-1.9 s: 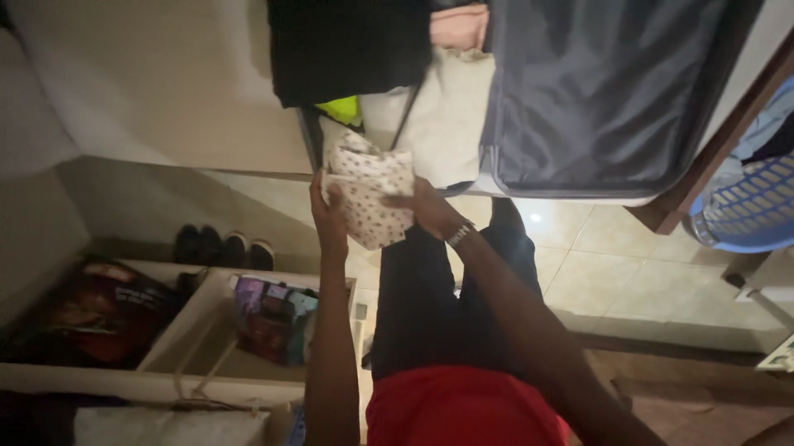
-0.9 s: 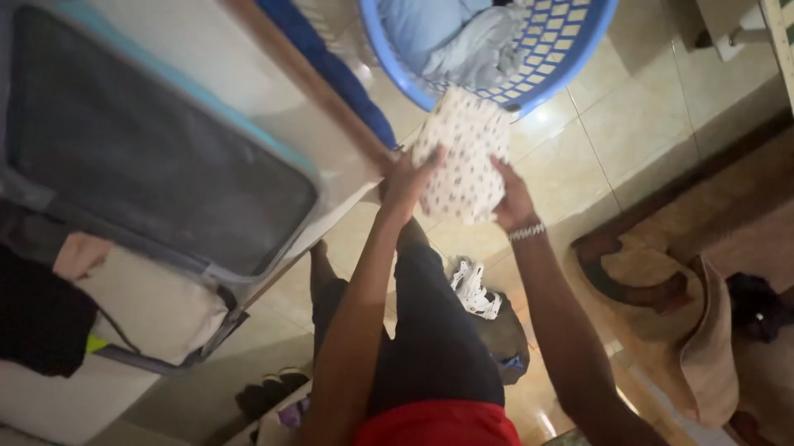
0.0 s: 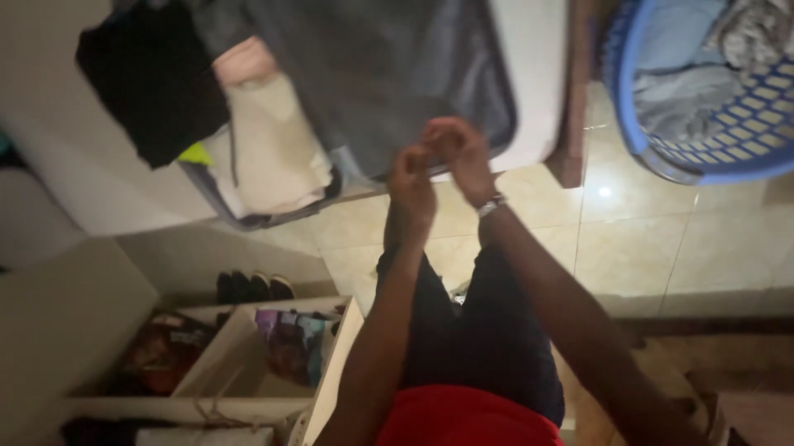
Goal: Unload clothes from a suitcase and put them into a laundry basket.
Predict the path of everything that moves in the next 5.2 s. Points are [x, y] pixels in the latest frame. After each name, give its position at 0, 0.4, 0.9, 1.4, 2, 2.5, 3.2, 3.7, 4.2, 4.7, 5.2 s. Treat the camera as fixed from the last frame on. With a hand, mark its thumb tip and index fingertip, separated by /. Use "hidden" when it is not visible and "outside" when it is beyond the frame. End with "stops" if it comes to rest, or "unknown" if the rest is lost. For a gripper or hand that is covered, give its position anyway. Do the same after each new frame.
cream folded garment: [273, 146] [279, 139] [277, 150] [400, 191] [752, 195] outside [759, 65] stops
black drawstring shorts: [151, 84] [151, 84] [151, 84] [151, 84] [151, 84] [151, 84] [151, 84] [151, 84] [168, 72] [260, 48] [618, 123]
left hand: [422, 154]/[423, 149] [253, 194]/[263, 205] [231, 207]/[258, 184] [304, 185]/[342, 169] [761, 120]/[777, 128] [793, 37]/[763, 59] [537, 55]/[540, 54] [174, 140]/[196, 154] [138, 125]/[139, 132] [225, 148]/[169, 134] [640, 173]/[625, 92]
right hand: [450, 130]/[435, 122] [283, 169]/[308, 154] [277, 185]/[289, 170] [437, 259]/[429, 208] outside outside [578, 77]/[585, 63] [218, 105]/[237, 84] [181, 96]/[204, 80] [318, 104]/[311, 93] [673, 193]/[664, 165]

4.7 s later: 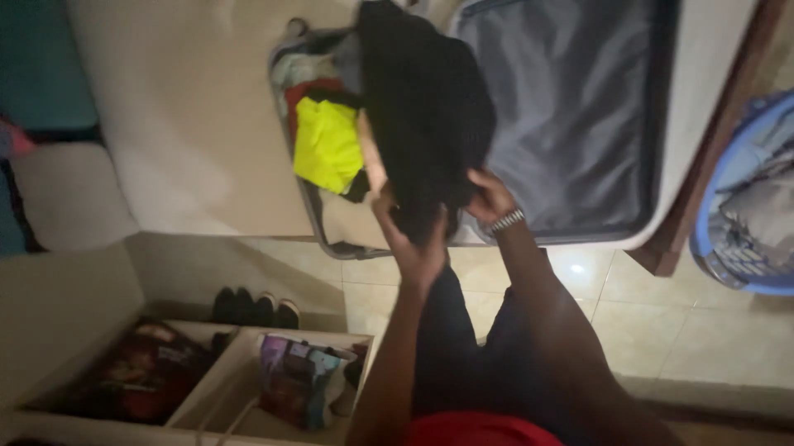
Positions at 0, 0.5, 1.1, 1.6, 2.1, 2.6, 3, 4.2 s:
black drawstring shorts: [424, 114] [714, 242] outside stops
peach folded garment: [370, 151] [370, 151] [370, 151] [370, 151] [396, 144] [498, 154] [606, 192] [765, 150]
left hand: [443, 209]/[394, 186] [786, 299]/[782, 235] outside [676, 195]/[664, 181] [378, 174]/[352, 173] [488, 192]/[479, 182] [626, 221]/[620, 211] [657, 184]/[643, 164]
right hand: [472, 174]/[459, 161] [771, 312]/[755, 285] outside [701, 188]/[697, 182] [415, 182]/[419, 172] [479, 167]/[450, 160] [625, 229]/[602, 207] [700, 190]/[685, 177]

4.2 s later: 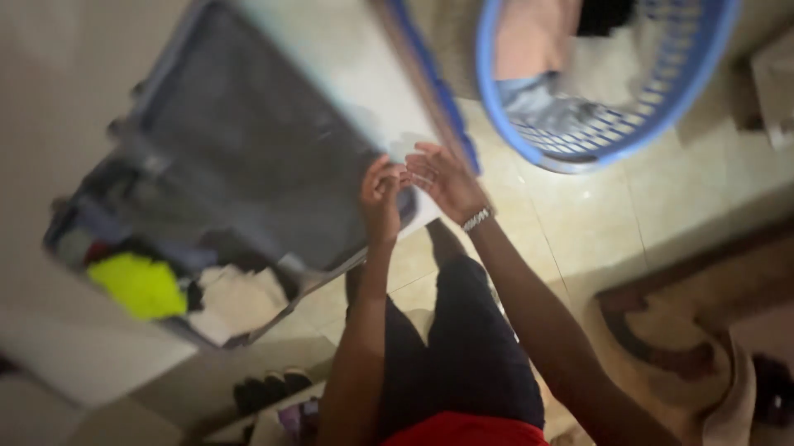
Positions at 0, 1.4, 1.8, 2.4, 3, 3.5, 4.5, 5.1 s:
neon yellow garment: [136, 285] [179, 283] [418, 221] [549, 118] [527, 112] stops
black garment with white number 4: [189, 292] [189, 292] [189, 292] [189, 292] [189, 292] [153, 267] [235, 245] [510, 191]
left hand: [389, 174]/[379, 157] [193, 319]/[177, 310] [397, 248]/[397, 230] [540, 181]/[516, 153] [364, 215]/[359, 203] [143, 313]/[137, 311] [196, 318]/[188, 303] [496, 194]/[478, 162]
right hand: [432, 154]/[421, 146] [206, 281]/[198, 274] [444, 219]/[427, 204] [565, 141]/[557, 136] [404, 179]/[404, 172] [194, 269]/[187, 268] [255, 275]/[245, 261] [543, 200]/[533, 191]

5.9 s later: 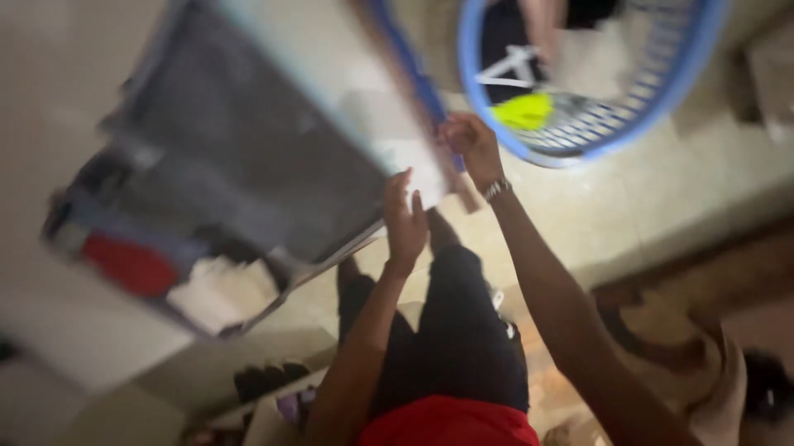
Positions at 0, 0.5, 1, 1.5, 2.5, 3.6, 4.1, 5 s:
red folded garment: [129, 264] [129, 264] [130, 254] [192, 262] [558, 129] [553, 93] stops
pale green patterned garment: [71, 238] [71, 238] [71, 238] [71, 238] [71, 238] [71, 238] [83, 247] [202, 254]
left hand: [415, 190]/[407, 169] [165, 286]/[158, 285] [128, 279]/[135, 279] [164, 313]/[152, 309] [547, 147]/[525, 106] [153, 277]/[157, 269] [122, 268]/[131, 252] [151, 267]/[181, 236]
right hand: [451, 134]/[452, 117] [187, 274]/[179, 267] [134, 254]/[149, 234] [200, 267]/[200, 264] [588, 168]/[581, 159] [167, 256]/[167, 250] [89, 254]/[44, 231] [194, 284]/[195, 253]

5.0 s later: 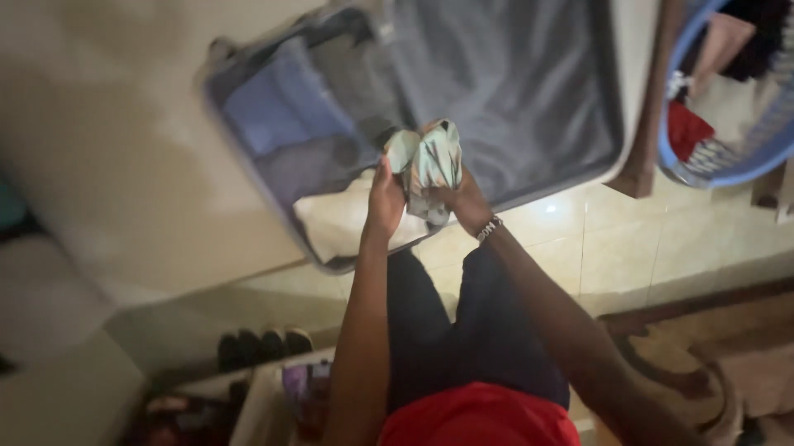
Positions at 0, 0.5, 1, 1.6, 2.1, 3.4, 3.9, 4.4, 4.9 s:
pale green patterned garment: [426, 167] [634, 186] [740, 91] [718, 15] stops
white folded garment: [344, 219] [344, 219] [344, 219] [344, 219] [344, 219] [516, 222] [687, 196] [724, 100] [705, 85]
left hand: [384, 162]/[400, 143] [688, 198]/[662, 171] outside/[774, 120] [689, 147]/[668, 132] [453, 163]/[448, 154] [472, 212]/[489, 199] [700, 177]/[684, 176] [741, 102]/[698, 91] [682, 141]/[664, 123]
right hand: [429, 193]/[429, 162] [659, 206]/[677, 179] [793, 105]/outside [695, 121]/[725, 104] [490, 168]/[484, 154] [552, 242]/[532, 221] [731, 217]/[705, 204] [762, 150]/[758, 145] [693, 154]/[700, 137]

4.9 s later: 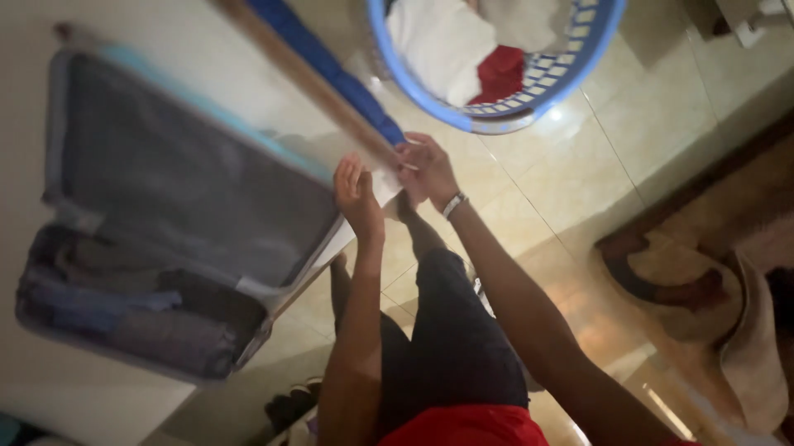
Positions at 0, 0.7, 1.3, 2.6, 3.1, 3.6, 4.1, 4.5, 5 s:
gray folded trousers: [174, 341] [174, 341] [177, 324] [306, 264] [485, 67] outside stops
blue folded shirt: [89, 306] [89, 306] [89, 306] [89, 306] [89, 306] [89, 306] [89, 306] [89, 306] [106, 315]
left hand: [364, 172]/[348, 157] [199, 344]/[193, 344] [209, 368]/[211, 360] [248, 339]/[236, 280] [498, 81]/[447, 49] [492, 50]/[450, 21] [223, 210]/[206, 198] [191, 308]/[194, 308] [167, 332]/[167, 319]
right hand: [406, 161]/[408, 137] [203, 319]/[194, 310] [192, 342]/[185, 320] [306, 320]/[315, 269] [563, 83]/[570, 53] [534, 1]/outside [236, 203]/[225, 181] [146, 303]/[144, 290] [141, 324]/[149, 305]

